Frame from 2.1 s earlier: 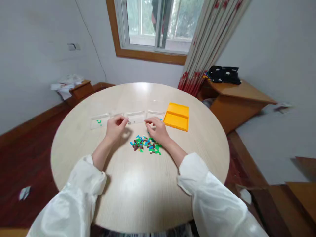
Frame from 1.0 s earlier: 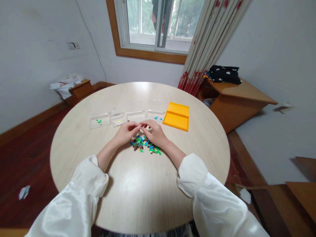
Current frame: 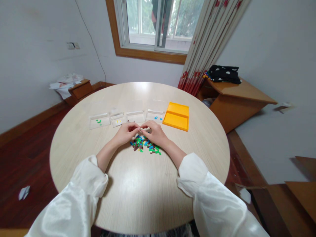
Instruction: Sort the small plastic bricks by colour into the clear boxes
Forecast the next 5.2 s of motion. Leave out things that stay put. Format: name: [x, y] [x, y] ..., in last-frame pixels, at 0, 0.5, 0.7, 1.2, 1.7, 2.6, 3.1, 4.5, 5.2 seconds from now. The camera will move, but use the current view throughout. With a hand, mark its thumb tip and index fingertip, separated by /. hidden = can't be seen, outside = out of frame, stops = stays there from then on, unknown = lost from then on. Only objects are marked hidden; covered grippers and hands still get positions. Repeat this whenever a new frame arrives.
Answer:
small white brick: [140, 129] [140, 130] [143, 126] [143, 125] [147, 124] [170, 114] [170, 116] hidden [168, 120]
left hand: [141, 129]/[140, 132] [140, 130]/[139, 134] [135, 124]/[133, 130] [117, 115]/[118, 123] [116, 115]/[118, 121] [109, 113]/[112, 118] [105, 112]/[108, 117] [129, 123]/[127, 127] [129, 123]/[127, 128]
right hand: [141, 130]/[140, 130] [141, 131]/[141, 132] [144, 127]/[144, 128] [144, 127]/[144, 128] [148, 124]/[148, 126] [171, 115]/[171, 117] [170, 117]/[170, 118] [157, 121]/[155, 122] [148, 133]/[148, 134]

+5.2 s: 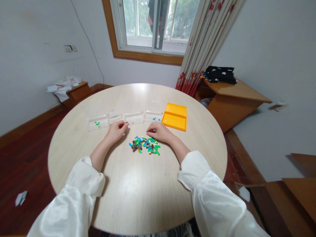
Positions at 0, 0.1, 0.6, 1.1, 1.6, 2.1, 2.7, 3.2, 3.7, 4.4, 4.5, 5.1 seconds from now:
tiny green and white brick: [147, 133] [147, 133] [148, 126] [150, 124] [150, 122] [149, 122] [142, 128] [140, 130] stops
left hand: [128, 124]/[126, 130] [128, 124]/[126, 130] [128, 124]/[127, 129] [128, 124]/[126, 130] [128, 124]/[126, 130] [129, 124]/[127, 129] [136, 129]/[135, 129] [138, 131]/[137, 132] [139, 132]/[139, 134] stops
right hand: [147, 134]/[147, 135] [147, 133]/[147, 135] [150, 127]/[148, 128] [151, 126]/[149, 127] [152, 124]/[148, 124] [151, 124]/[148, 124] [144, 130]/[139, 127] [142, 132]/[138, 129] stops

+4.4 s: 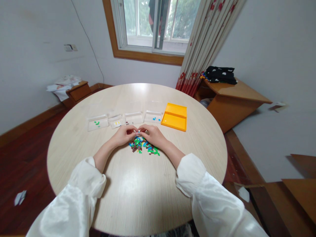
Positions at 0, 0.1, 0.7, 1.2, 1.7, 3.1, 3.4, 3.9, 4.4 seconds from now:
right hand: [139, 134]/[137, 132] [139, 134]/[137, 132] [140, 133]/[136, 131] [140, 134]/[137, 134] [139, 134]/[138, 134] [146, 127]/[145, 128] [152, 123]/[150, 124] [158, 120]/[156, 121] [158, 119]/[157, 119]

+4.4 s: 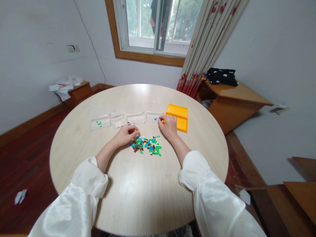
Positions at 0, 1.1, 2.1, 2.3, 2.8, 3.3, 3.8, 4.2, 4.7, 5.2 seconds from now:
small white brick: hidden hidden hidden hidden [139, 130] [142, 130] [158, 117] [175, 117] [175, 123] [175, 122]
left hand: [139, 132]/[138, 135] [137, 129]/[135, 133] [137, 127]/[136, 130] [137, 128]/[136, 130] [139, 129]/[137, 133] [139, 129]/[137, 133] [137, 128]/[136, 132] [140, 137]/[139, 137] [140, 140]/[140, 142] [139, 138]/[138, 141]
right hand: [160, 120]/[158, 120] [146, 138]/[142, 138] [146, 129]/[146, 130] [144, 131]/[143, 131] [141, 132]/[139, 133] [142, 131]/[141, 132] [159, 119]/[157, 119] [177, 116]/[177, 117] [178, 122]/[178, 122] [178, 122]/[178, 122]

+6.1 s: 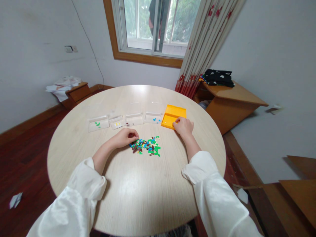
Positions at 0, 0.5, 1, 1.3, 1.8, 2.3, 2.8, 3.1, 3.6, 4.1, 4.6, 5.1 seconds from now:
left hand: [138, 139]/[137, 141] [138, 140]/[137, 141] [138, 138]/[137, 140] [138, 138]/[137, 138] [137, 138]/[137, 138] [136, 134]/[137, 136] [135, 132]/[137, 134] [132, 130]/[135, 130] [136, 129]/[136, 130] [140, 132]/[138, 132] [140, 132]/[139, 133] [142, 133]/[140, 133]
right hand: [176, 123]/[176, 122] [175, 120]/[176, 120] [174, 119]/[174, 120] [174, 119]/[174, 120] [174, 119]/[173, 120] [174, 119]/[173, 119] [174, 119]/[173, 119] [173, 117]/[172, 117] [156, 123]/[153, 122] [140, 136]/[139, 134] stops

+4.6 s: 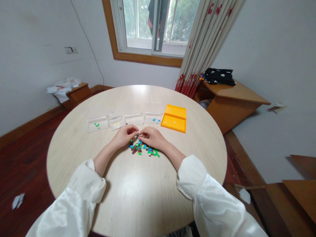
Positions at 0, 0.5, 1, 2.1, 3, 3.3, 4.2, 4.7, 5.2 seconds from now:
small green brick: hidden hidden [138, 135] [140, 133] [129, 122] [113, 116] [97, 125] stops
left hand: [140, 133]/[138, 133] [141, 134]/[139, 134] [141, 134]/[139, 134] [140, 134]/[139, 134] [129, 124]/[128, 124] [112, 117]/[112, 117] [100, 124]/[100, 124] stops
right hand: [139, 138]/[138, 136] [139, 137]/[139, 136] [139, 137]/[139, 136] [141, 134]/[140, 134] [140, 138]/[139, 137] [141, 138]/[139, 138] [141, 138]/[140, 138] [141, 139]/[139, 139] [138, 145]/[137, 142]

